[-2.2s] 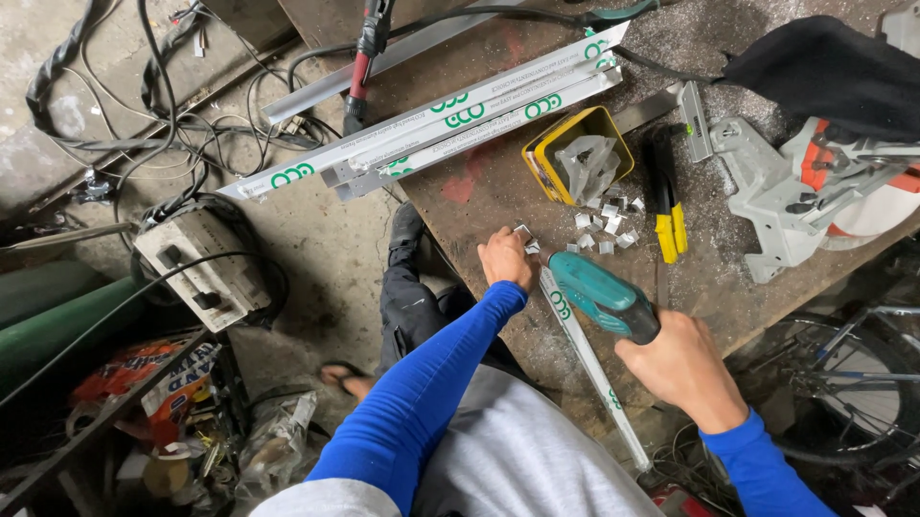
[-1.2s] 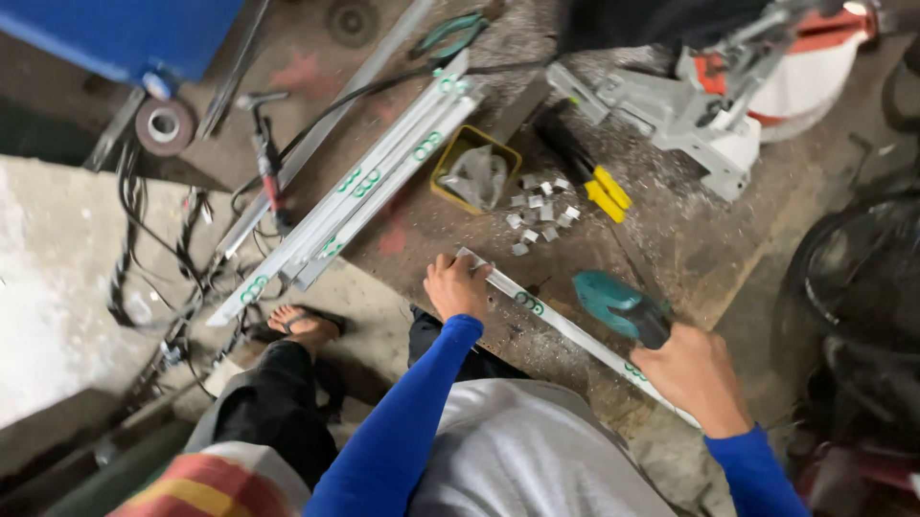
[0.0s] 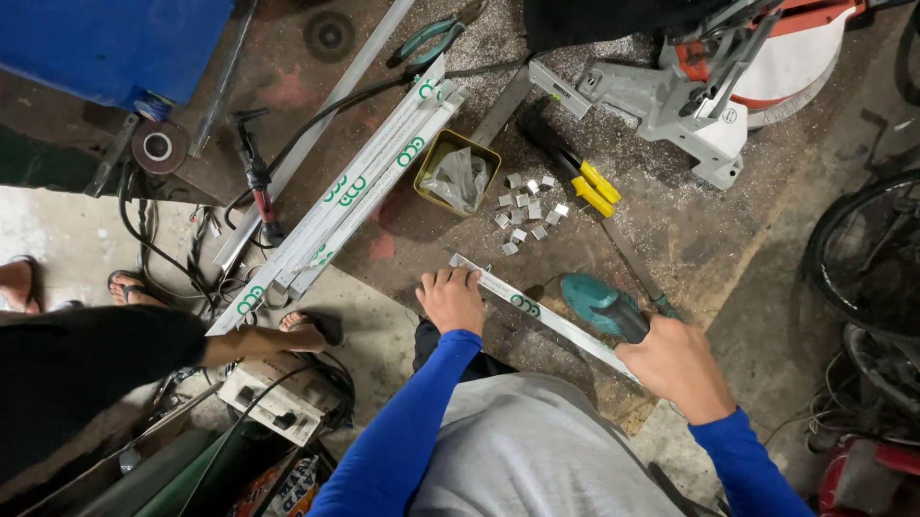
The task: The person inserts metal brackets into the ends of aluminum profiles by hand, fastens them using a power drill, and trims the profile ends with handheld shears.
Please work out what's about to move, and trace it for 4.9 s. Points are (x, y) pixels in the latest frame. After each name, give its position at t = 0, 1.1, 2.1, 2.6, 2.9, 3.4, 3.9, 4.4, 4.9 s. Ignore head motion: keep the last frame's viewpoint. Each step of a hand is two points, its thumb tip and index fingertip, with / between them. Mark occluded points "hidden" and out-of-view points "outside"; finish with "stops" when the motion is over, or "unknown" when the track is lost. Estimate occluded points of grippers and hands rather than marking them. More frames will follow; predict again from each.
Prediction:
teal power drill: (604, 306) (604, 304) (527, 295) (516, 291) (512, 290) stops
short aluminum profile with green logos: (558, 325) (575, 335) (563, 332) stops
right hand: (627, 348)/(647, 346) (625, 346)/(646, 342) (547, 334)/(571, 325) (537, 327)/(557, 318) stops

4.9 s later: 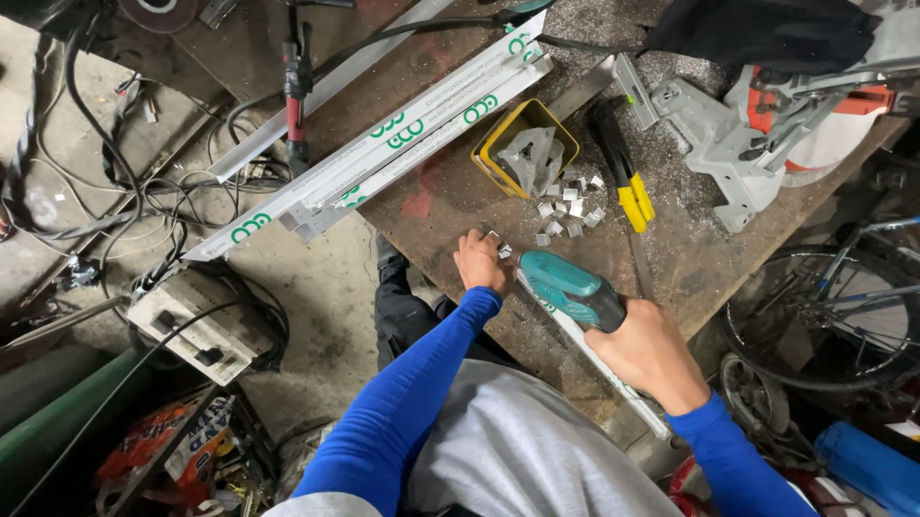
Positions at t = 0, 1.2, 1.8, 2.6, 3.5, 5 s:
teal power drill: (571, 290) (571, 290) (584, 288) (637, 314) (594, 298) (581, 290)
right hand: (597, 331)/(609, 328) (597, 332)/(607, 330) (611, 336)/(618, 335) (649, 359)/(661, 368) (613, 342)/(624, 338) (607, 333)/(619, 332)

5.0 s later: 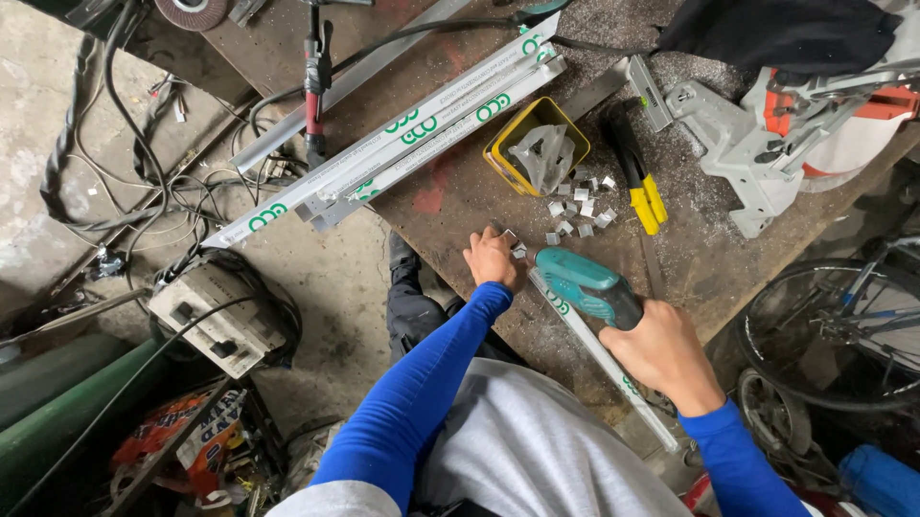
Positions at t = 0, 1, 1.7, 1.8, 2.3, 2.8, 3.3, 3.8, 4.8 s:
teal power drill: (588, 286) (587, 286) (657, 321) (658, 322) (662, 321) (660, 320) (663, 315) (620, 302) (605, 299)
short aluminum profile with green logos: (594, 348) (596, 347) (601, 332) (602, 333) (612, 338) (609, 338) (605, 341) (602, 347) (602, 351)
left hand: (525, 261)/(517, 244) (528, 263)/(519, 245) (521, 254)/(517, 245) (525, 259)/(518, 244) (539, 268)/(522, 244) (549, 276)/(530, 250) (546, 270)/(531, 251) stops
right hand: (613, 329)/(625, 329) (610, 330)/(623, 331) (666, 364)/(681, 370) (668, 365)/(682, 372) (677, 362)/(692, 373) (673, 364)/(688, 378) (674, 360)/(681, 368) (636, 346)/(647, 343) (628, 341)/(638, 338)

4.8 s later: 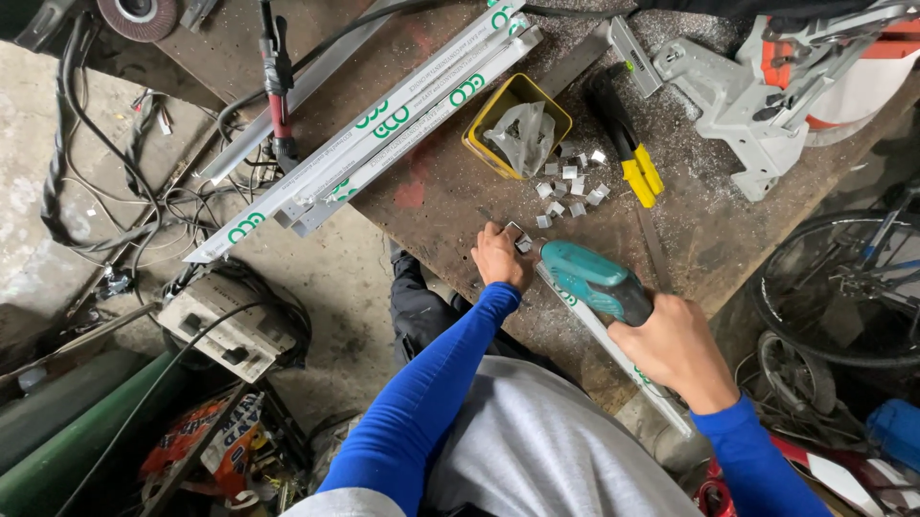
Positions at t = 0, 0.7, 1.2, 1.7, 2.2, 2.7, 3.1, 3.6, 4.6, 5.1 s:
teal power drill: (595, 281) (596, 280) (664, 302) (672, 318) (696, 332) (704, 337) (666, 333) (666, 326) (695, 331) (703, 332)
short aluminum profile with green logos: (601, 333) (601, 333) (597, 328) (590, 318) stops
small metal angle bracket: (523, 244) (524, 243) (525, 243) (543, 244) (561, 244) (578, 245) stops
left hand: (541, 251)/(520, 232) (538, 253)/(520, 231) (539, 255)/(519, 233) (506, 218)/(501, 216) (585, 244)/(589, 237) (533, 159)/(536, 152) (384, 103)/(375, 94) (353, 85)/(335, 46) outside outside
right hand: (621, 324)/(632, 319) (620, 323)/(634, 321) (677, 352)/(693, 360) (680, 357)/(696, 366) (704, 378)/(710, 379) (712, 380)/(716, 377) (669, 387)/(661, 380) (665, 374)/(674, 380) (702, 369)/(704, 368) (706, 369)/(710, 372)

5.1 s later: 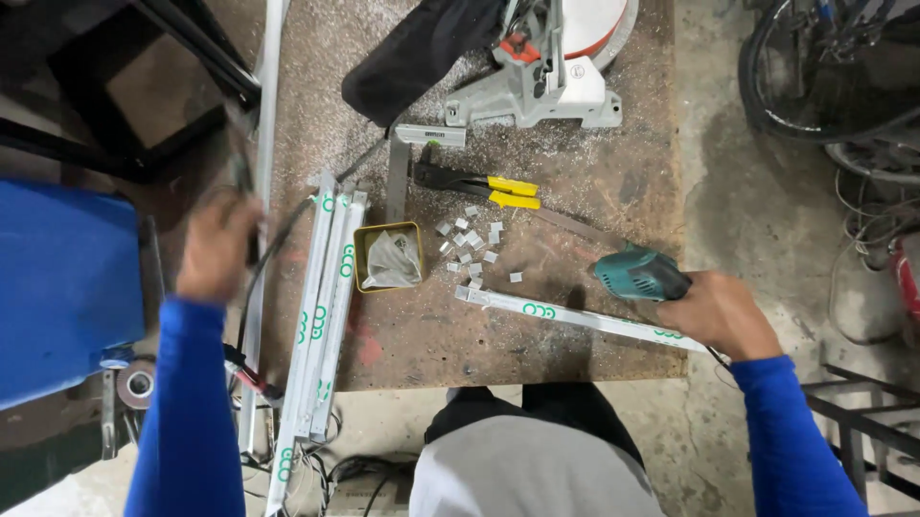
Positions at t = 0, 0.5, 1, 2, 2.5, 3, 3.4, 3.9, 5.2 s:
teal power drill: (640, 276) (637, 269) (647, 272) (600, 363) (578, 354) stops
green-handled pliers: (240, 172) (468, 304) (482, 286) (505, 371) stops
small metal angle bracket: (516, 277) (516, 277) (516, 277) (510, 332) stops
left hand: (260, 215)/(260, 212) (463, 326)/(457, 315) (471, 303)/(462, 292) (506, 395)/(482, 375) (503, 394)/(482, 376) (510, 396)/(484, 376) (511, 402)/(485, 376) stops
right hand: (663, 306)/(679, 299) (671, 300)/(686, 293) (680, 297)/(702, 295) (641, 385)/(638, 358) (619, 368)/(617, 353) stops

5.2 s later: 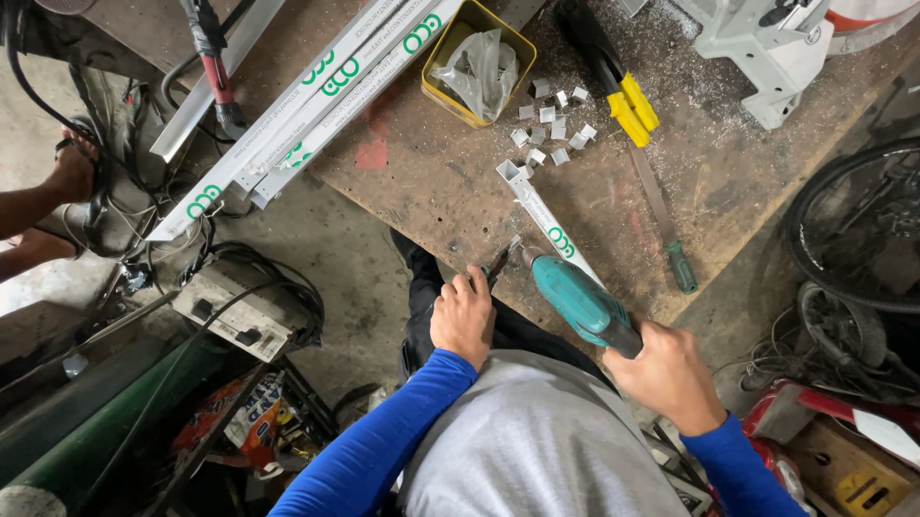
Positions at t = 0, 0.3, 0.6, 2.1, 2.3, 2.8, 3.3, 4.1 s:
teal power drill: (584, 304) (584, 306) (584, 305) (577, 280) (573, 268) (568, 286) stops
right hand: (614, 344)/(622, 330) (613, 346)/(622, 331) (614, 344)/(620, 328) (602, 321)/(621, 320) (600, 307)/(615, 304) (591, 326)/(605, 316) (589, 330)/(603, 324) (589, 326)/(603, 313)

